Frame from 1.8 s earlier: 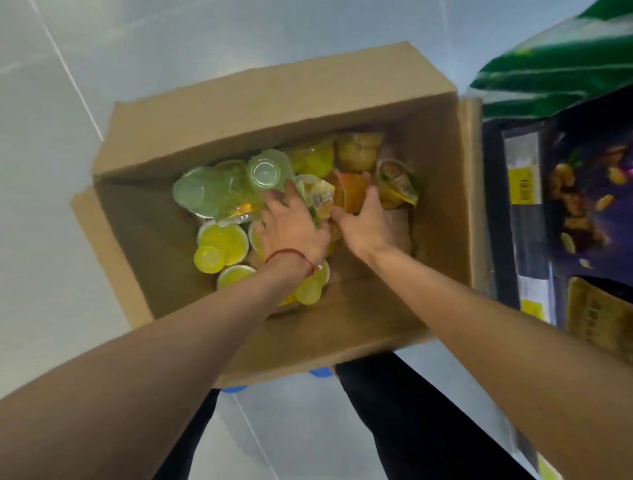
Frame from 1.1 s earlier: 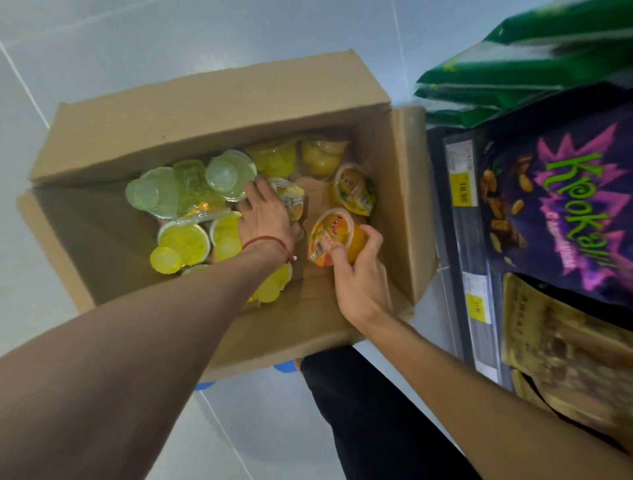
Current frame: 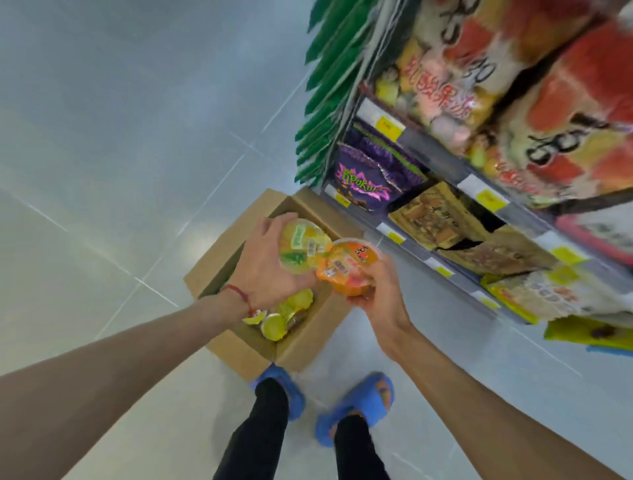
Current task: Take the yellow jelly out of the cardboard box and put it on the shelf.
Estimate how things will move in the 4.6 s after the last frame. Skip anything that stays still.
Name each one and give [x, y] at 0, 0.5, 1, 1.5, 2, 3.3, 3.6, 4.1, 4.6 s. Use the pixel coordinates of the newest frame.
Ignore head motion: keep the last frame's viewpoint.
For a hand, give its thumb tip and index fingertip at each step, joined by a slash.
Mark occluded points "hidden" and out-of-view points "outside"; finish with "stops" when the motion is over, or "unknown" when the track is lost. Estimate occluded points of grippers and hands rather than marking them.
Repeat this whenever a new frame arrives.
yellow jelly cup with pale green lid: [303, 246] [632, 340] hidden hidden hidden hidden hidden hidden hidden
orange jelly cup with orange lid: [349, 266] outside hidden hidden hidden hidden hidden hidden hidden
left hand: [326, 278]/[300, 215] outside unknown
right hand: [356, 270]/[353, 255] outside unknown

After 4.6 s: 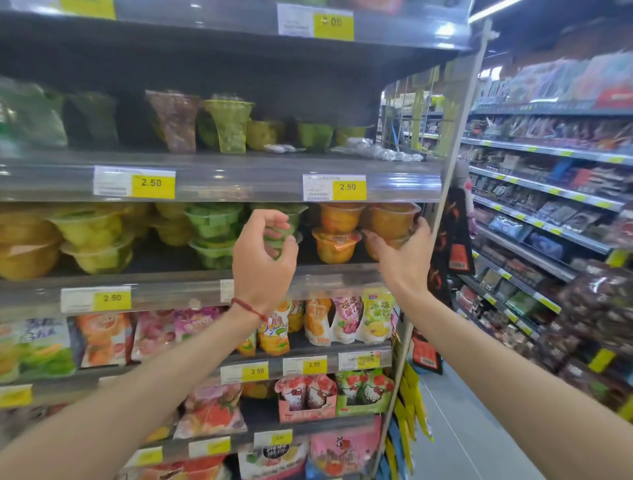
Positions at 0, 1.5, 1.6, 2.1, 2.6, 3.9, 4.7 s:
left hand: [291, 238]/[287, 223] outside outside outside outside outside outside
right hand: [368, 231]/[412, 215] outside outside outside outside outside outside

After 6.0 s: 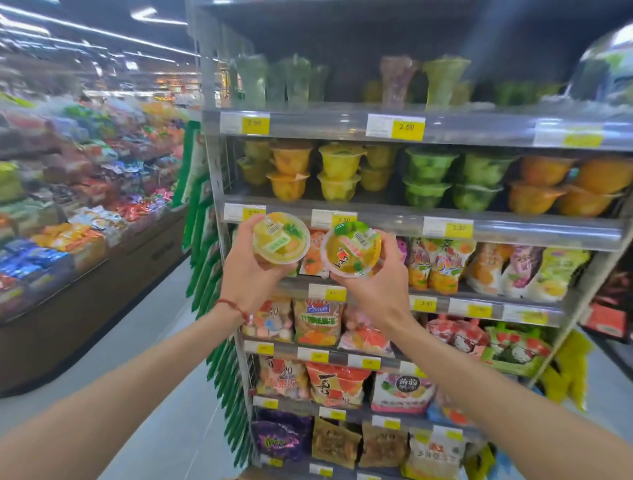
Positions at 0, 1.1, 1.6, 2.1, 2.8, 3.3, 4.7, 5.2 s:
yellow jelly cup with pale green lid: [281, 240] [249, 179] stops
amber fruit jelly cup with green and orange lid: [351, 248] [384, 179] [382, 177] [382, 179] [366, 183] stops
left hand: [299, 265]/[270, 220] [270, 178]/[227, 174] [266, 174]/[225, 167] [263, 177]/[227, 170] [259, 243]/[243, 226] [202, 422]/[202, 404] outside outside
right hand: [327, 269]/[361, 233] [359, 180]/[391, 186] [358, 176]/[383, 185] [361, 181]/[386, 184] [316, 252]/[327, 235] [261, 411]/[259, 401] outside outside

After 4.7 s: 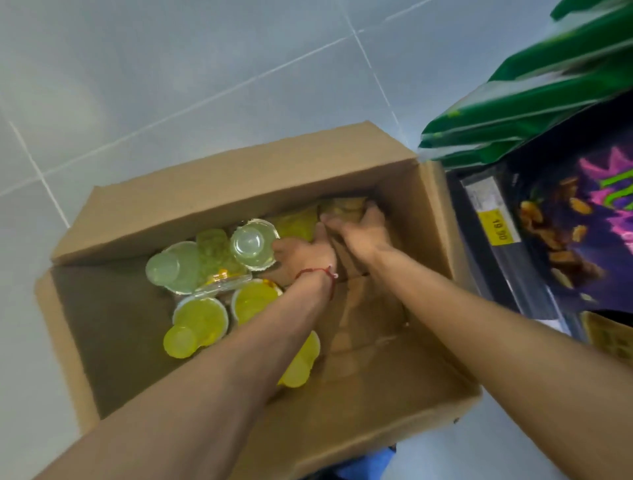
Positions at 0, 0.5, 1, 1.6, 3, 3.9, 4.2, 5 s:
yellow jelly cup with pale green lid: [295, 227] [321, 222] hidden hidden hidden hidden hidden hidden
amber fruit jelly cup with green and orange lid: [345, 211] [373, 245] [459, 356] hidden hidden hidden hidden hidden
left hand: [314, 223]/[290, 245] [317, 217]/[280, 228] [342, 316]/[265, 276] unknown
right hand: [317, 213]/[352, 206] [350, 271]/[385, 235] [384, 381]/[440, 316] unknown

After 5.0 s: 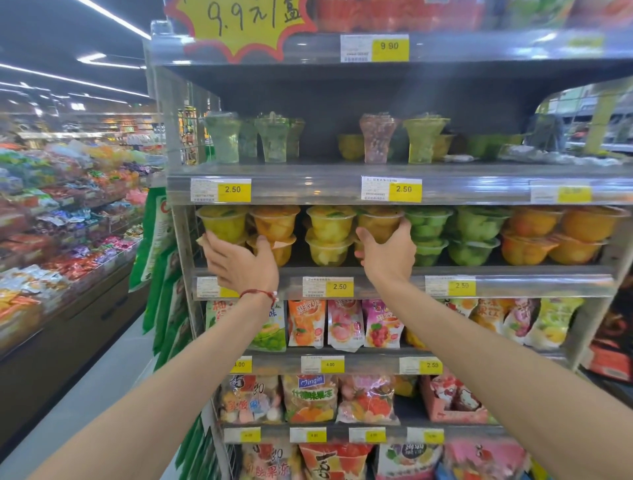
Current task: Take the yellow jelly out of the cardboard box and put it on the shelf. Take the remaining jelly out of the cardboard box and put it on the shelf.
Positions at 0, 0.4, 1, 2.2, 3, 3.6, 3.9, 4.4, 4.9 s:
left hand: [261, 237]/[206, 233] [266, 239]/[211, 235] [272, 323]/[235, 306] outside outside outside outside outside outside
right hand: [362, 224]/[387, 218] [352, 226]/[383, 222] [318, 327]/[329, 302] outside outside outside outside outside outside

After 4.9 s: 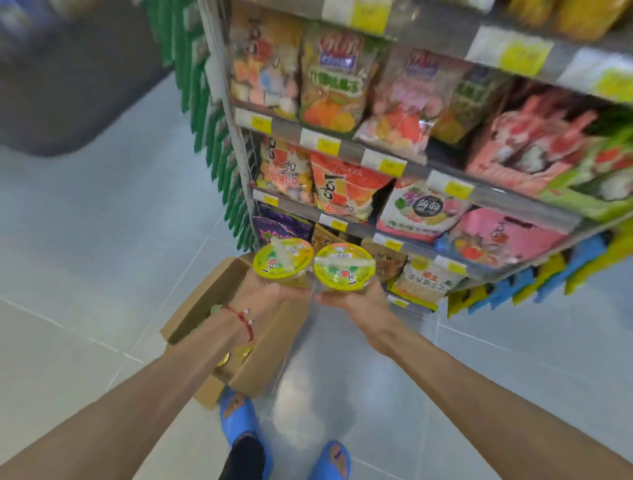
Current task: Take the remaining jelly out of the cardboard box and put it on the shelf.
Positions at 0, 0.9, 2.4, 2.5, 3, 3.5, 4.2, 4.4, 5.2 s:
tall yellow goblet-shaped jelly: [284, 264] outside hidden hidden hidden hidden hidden hidden hidden
left hand: [291, 298]/[286, 272] outside unknown
right hand: [316, 304]/[323, 271] outside unknown

